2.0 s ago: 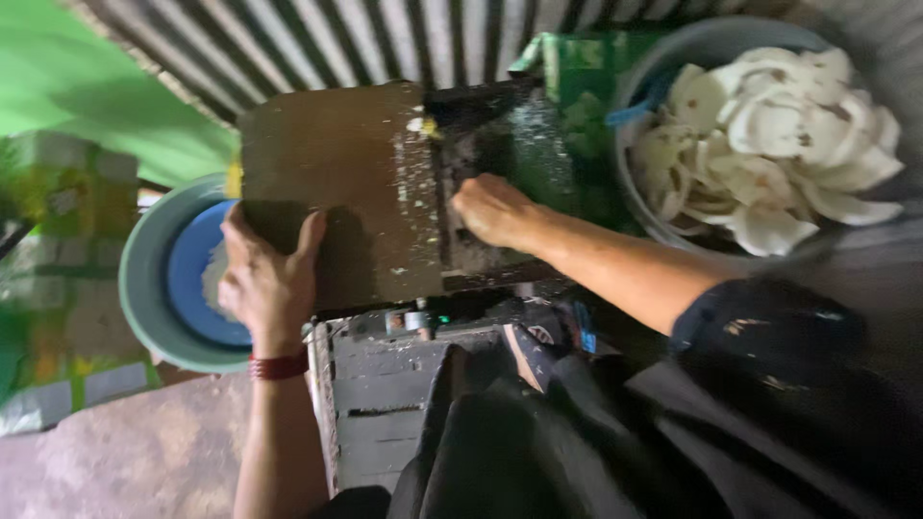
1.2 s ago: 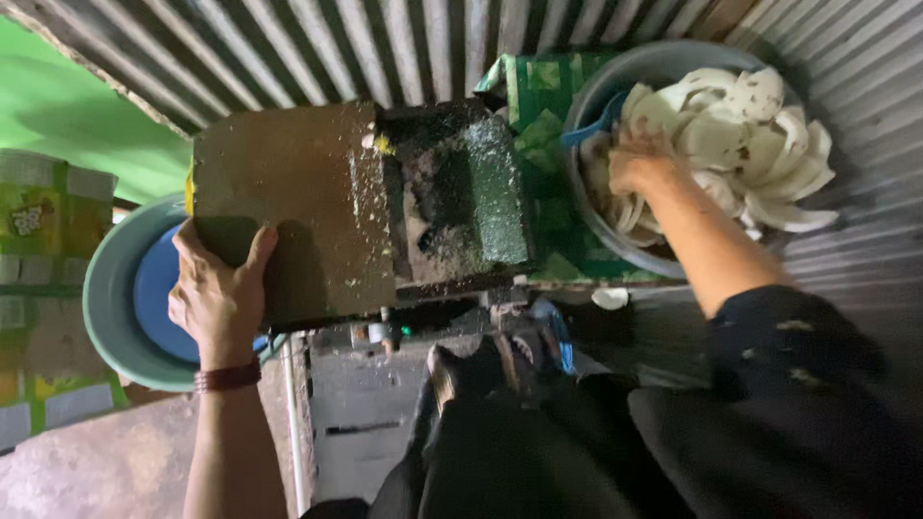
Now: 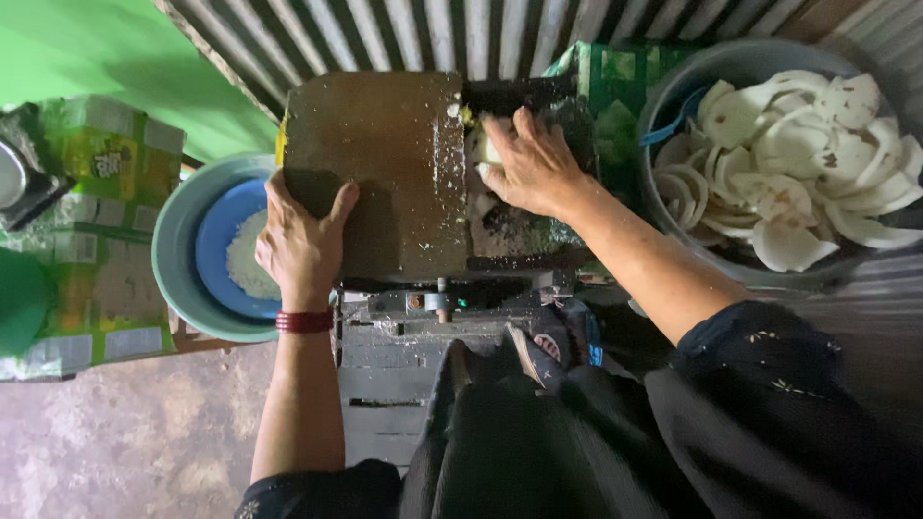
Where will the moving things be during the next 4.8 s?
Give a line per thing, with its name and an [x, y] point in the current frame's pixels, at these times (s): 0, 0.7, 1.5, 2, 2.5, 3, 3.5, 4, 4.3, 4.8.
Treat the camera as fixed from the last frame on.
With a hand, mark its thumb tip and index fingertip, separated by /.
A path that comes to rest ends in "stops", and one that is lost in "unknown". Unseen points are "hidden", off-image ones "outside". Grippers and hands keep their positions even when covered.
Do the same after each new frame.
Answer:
large white coconut piece: [498, 150] [504, 163] [537, 165] [542, 181] [532, 166] [537, 185] [532, 190] [528, 185] [522, 183] [522, 193]
left hand: [354, 188]/[284, 171] [360, 197]/[286, 180] [399, 181]/[325, 163] [403, 200]/[325, 184] [395, 181]/[312, 165] [393, 192]/[314, 177] [393, 183]/[318, 168] [389, 187]/[314, 173] [387, 189]/[313, 177] [383, 197]/[308, 188]
right hand: [489, 166]/[488, 112] [510, 185]/[507, 132] [567, 195]/[557, 150] [587, 202]/[555, 157] [565, 196]/[561, 181] [563, 202]/[548, 132] [577, 214]/[572, 189] [566, 212]/[552, 174] [562, 196]/[546, 165] [562, 218]/[554, 183]

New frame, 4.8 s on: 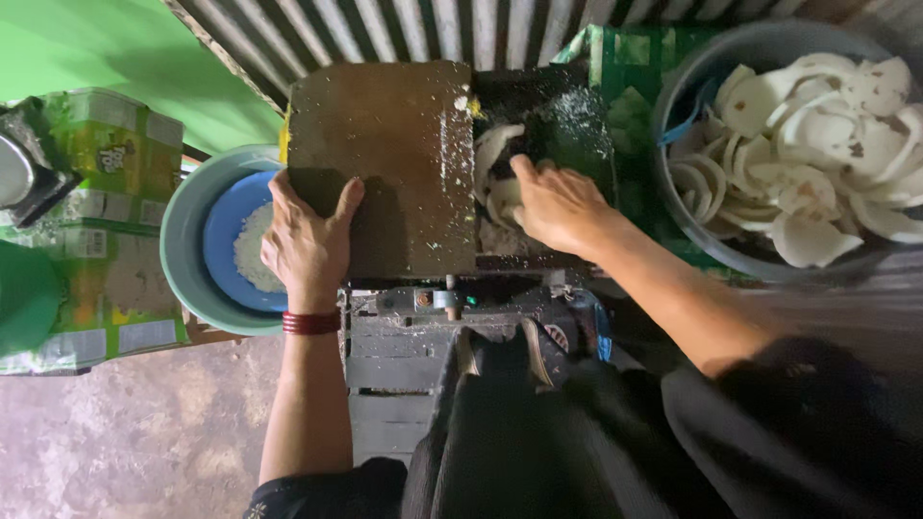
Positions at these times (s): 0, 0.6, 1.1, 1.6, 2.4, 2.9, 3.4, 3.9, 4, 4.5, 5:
large white coconut piece: [499, 182] [494, 179] [495, 183] [491, 164] [504, 161] [495, 168] [490, 166] [493, 177] stops
left hand: [361, 184]/[291, 175] [362, 172]/[291, 162] [355, 172]/[284, 161] [358, 167]/[284, 155] [363, 175]/[291, 165] [358, 163]/[285, 155] [351, 160]/[280, 151] [353, 175]/[281, 167] [353, 174]/[278, 162] [352, 171]/[276, 158] [348, 177]/[278, 167]
right hand: [536, 206]/[530, 172] [532, 211]/[536, 208] [533, 210]/[532, 209] [520, 201]/[520, 203] [520, 157]/[514, 135] [526, 173]/[507, 153] [516, 173]/[502, 163] [527, 188]/[512, 159] [528, 183]/[520, 165] [512, 184]/[519, 185] [513, 187]/[508, 177]

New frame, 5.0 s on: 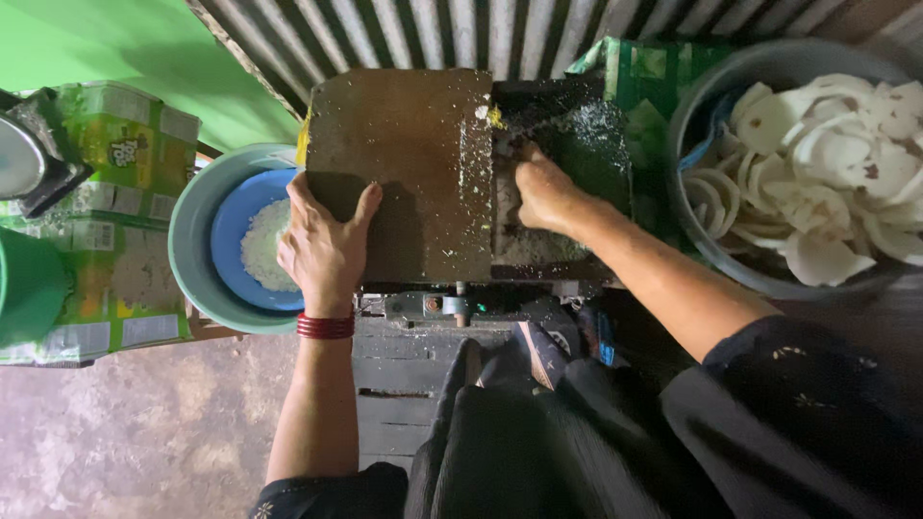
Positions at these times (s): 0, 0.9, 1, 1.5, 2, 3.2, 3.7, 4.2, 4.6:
white coconut wedge: hidden hidden hidden [787, 194] [801, 102] [535, 194] [529, 197] [520, 199] [518, 200]
left hand: [378, 187]/[309, 176] [381, 186]/[307, 175] [388, 185]/[315, 173] [396, 193]/[323, 181] [389, 192]/[319, 187] stops
right hand: [534, 198]/[529, 188] [522, 196]/[518, 189] [527, 194]/[520, 180] [756, 178]/[768, 162] [795, 129]/[837, 93] [578, 207]/[534, 193] [544, 226]/[533, 169] [552, 229]/[546, 199] [540, 231]/[518, 187]

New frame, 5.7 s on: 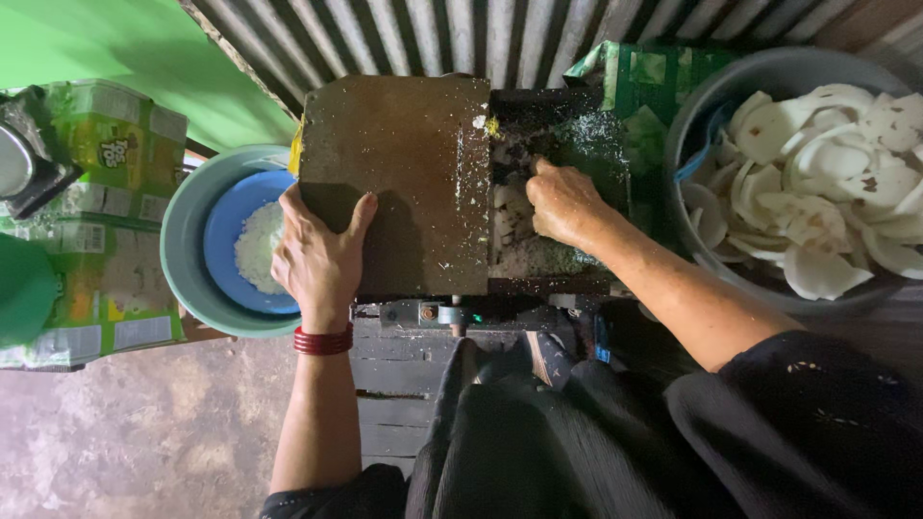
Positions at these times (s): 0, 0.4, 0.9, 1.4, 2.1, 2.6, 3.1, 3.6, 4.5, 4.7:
thin curved coconut slice: hidden hidden hidden hidden hidden [759, 234] [687, 177] [513, 190] [513, 190] [515, 176]
right hand: [546, 211]/[548, 208] [540, 209]/[538, 210] [545, 222]/[545, 220] [532, 218]/[530, 221] [672, 185]/[665, 183] [744, 201]/[743, 202] [723, 196]/[733, 183] [557, 197]/[542, 202] [547, 200]/[544, 199] [554, 183]/[539, 168]

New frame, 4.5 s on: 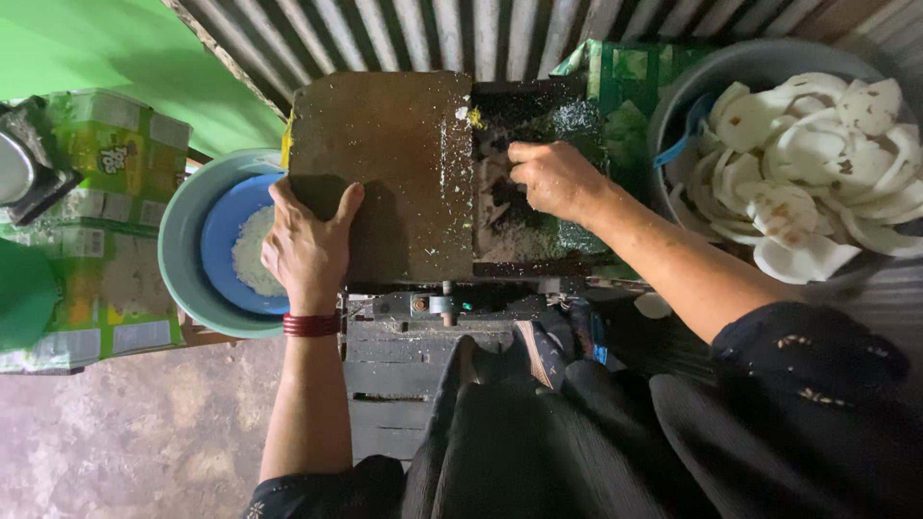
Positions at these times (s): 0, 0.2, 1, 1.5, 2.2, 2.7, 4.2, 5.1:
brown-stained coconut piece: [786, 212] [786, 212] [786, 212] [786, 212] [786, 212] [786, 212] [506, 177] [500, 189]
right hand: [531, 185]/[528, 185] [537, 168]/[522, 153] [526, 176]/[528, 175] [510, 176]/[510, 177] [516, 181]/[519, 183] [490, 185]/[499, 188] [529, 198]/[515, 162] [521, 212]/[516, 193]

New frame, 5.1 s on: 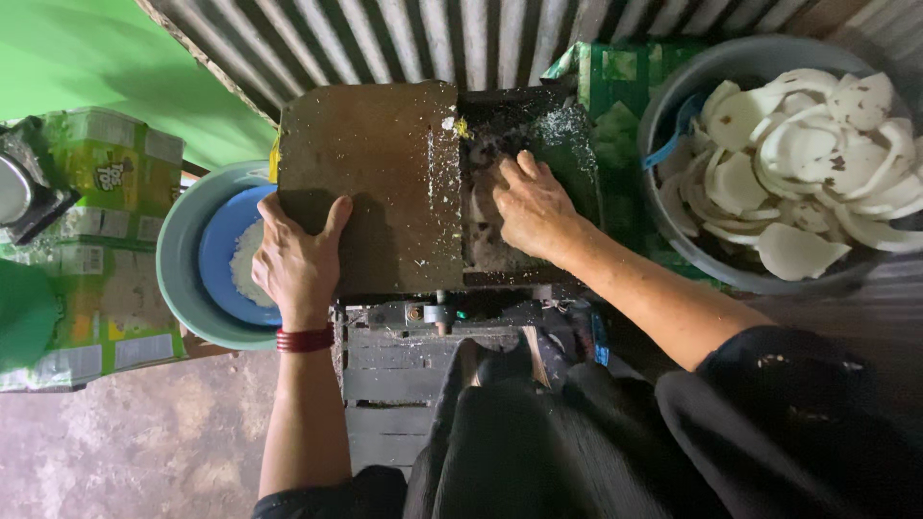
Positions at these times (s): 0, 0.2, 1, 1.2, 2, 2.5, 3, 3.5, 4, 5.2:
right hand: [514, 219]/[508, 200] [522, 217]/[513, 166] [510, 216]/[503, 187] [511, 217]/[496, 188] [513, 203]/[506, 195] [507, 204]/[499, 198] [518, 204]/[520, 201] [508, 199]/[509, 204] [506, 218]/[508, 222] [510, 217]/[511, 228]

